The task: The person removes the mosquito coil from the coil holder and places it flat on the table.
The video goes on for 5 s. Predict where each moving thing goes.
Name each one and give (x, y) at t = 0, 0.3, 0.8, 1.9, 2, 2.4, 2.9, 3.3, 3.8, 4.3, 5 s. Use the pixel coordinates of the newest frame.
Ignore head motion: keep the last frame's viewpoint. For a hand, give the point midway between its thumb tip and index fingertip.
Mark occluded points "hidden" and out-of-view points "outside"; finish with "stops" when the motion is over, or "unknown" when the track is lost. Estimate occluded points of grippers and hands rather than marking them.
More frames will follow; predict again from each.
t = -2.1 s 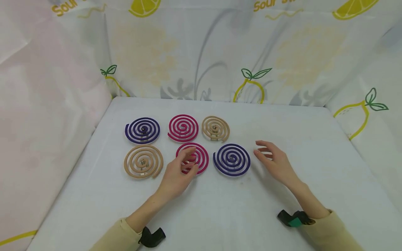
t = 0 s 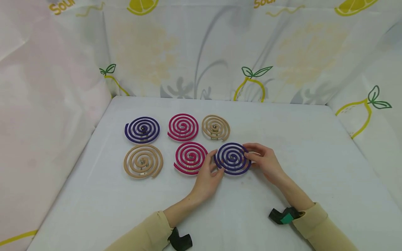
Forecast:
purple mosquito coil: (232, 158) (233, 158) (234, 156) (242, 134) (242, 132) (243, 124) (248, 119) (248, 115) (250, 117) (252, 119) (253, 122)
left hand: (218, 160) (218, 159) (217, 157) (223, 133) (223, 131) (225, 124) (230, 120) (229, 117) (232, 119) (236, 121) (239, 124)
right hand: (241, 150) (241, 149) (243, 147) (255, 130) (256, 129) (257, 123) (262, 116) (262, 114) (264, 115) (266, 118) (265, 121)

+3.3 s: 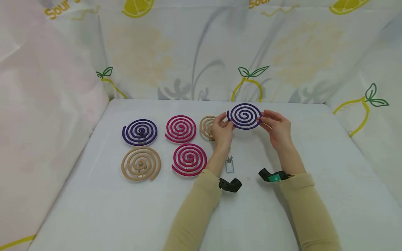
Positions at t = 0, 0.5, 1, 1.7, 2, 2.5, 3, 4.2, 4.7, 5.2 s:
purple mosquito coil: (245, 116) (247, 117) (249, 119) stops
left hand: (227, 117) (230, 119) (233, 122) (236, 124) (236, 126) (238, 128) (238, 127) (239, 125) (209, 117) (191, 114)
right hand: (259, 114) (262, 115) (263, 118) (263, 121) (263, 122) (262, 121) (261, 121) (265, 116) (254, 105) (243, 106)

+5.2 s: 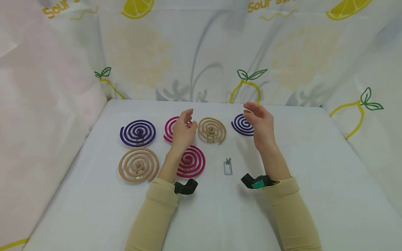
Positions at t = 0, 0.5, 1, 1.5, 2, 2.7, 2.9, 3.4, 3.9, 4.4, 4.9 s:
left hand: (190, 115) (193, 120) (197, 124) (197, 125) (197, 127) (198, 127) (197, 127) (198, 126) (198, 125) (199, 124) (202, 125)
right hand: (242, 108) (233, 115) (228, 121) (225, 125) (225, 126) (224, 126) (223, 126) (223, 126) (224, 125) (227, 124) (228, 123)

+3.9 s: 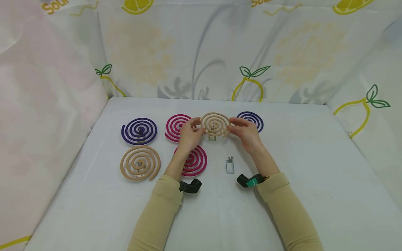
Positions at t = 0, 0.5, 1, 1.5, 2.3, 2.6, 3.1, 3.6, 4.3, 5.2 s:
tan mosquito coil: (215, 125) (216, 123) (218, 123) (222, 123) (231, 126) (236, 128) (243, 130) (250, 133) (252, 137) (252, 143)
left hand: (199, 123) (201, 122) (204, 123) (208, 123) (217, 125) (221, 127) (229, 130) (235, 131) (236, 136) (235, 138)
right hand: (226, 123) (229, 122) (230, 121) (232, 121) (241, 124) (246, 127) (255, 129) (261, 130) (264, 133) (265, 137)

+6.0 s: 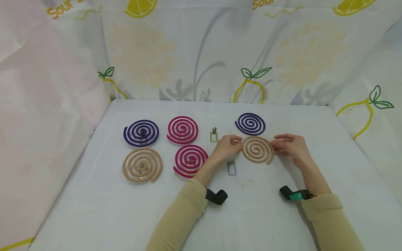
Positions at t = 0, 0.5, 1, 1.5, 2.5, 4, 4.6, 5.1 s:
tan mosquito coil: (258, 150) (257, 147) (256, 144) stops
left hand: (240, 142) (242, 142) (240, 139) (240, 138) (239, 139) (178, 146) (175, 154) (176, 154)
right hand: (271, 140) (270, 139) (270, 136) (269, 135) (268, 135) (218, 137) (210, 149) (205, 157)

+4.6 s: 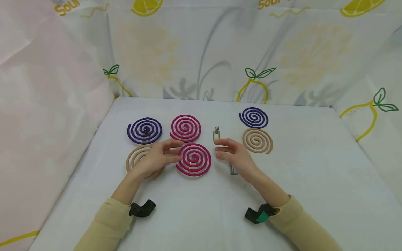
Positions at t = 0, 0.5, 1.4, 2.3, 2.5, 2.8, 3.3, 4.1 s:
pink mosquito coil: (194, 160) (194, 160) (194, 160) (194, 159) (194, 158) (195, 157) (200, 156) (226, 154)
left hand: (178, 152) (179, 153) (179, 157) (179, 156) (179, 156) (179, 155) (185, 154) (210, 148)
right hand: (213, 148) (207, 155) (206, 158) (206, 158) (207, 157) (207, 156) (213, 155) (239, 149)

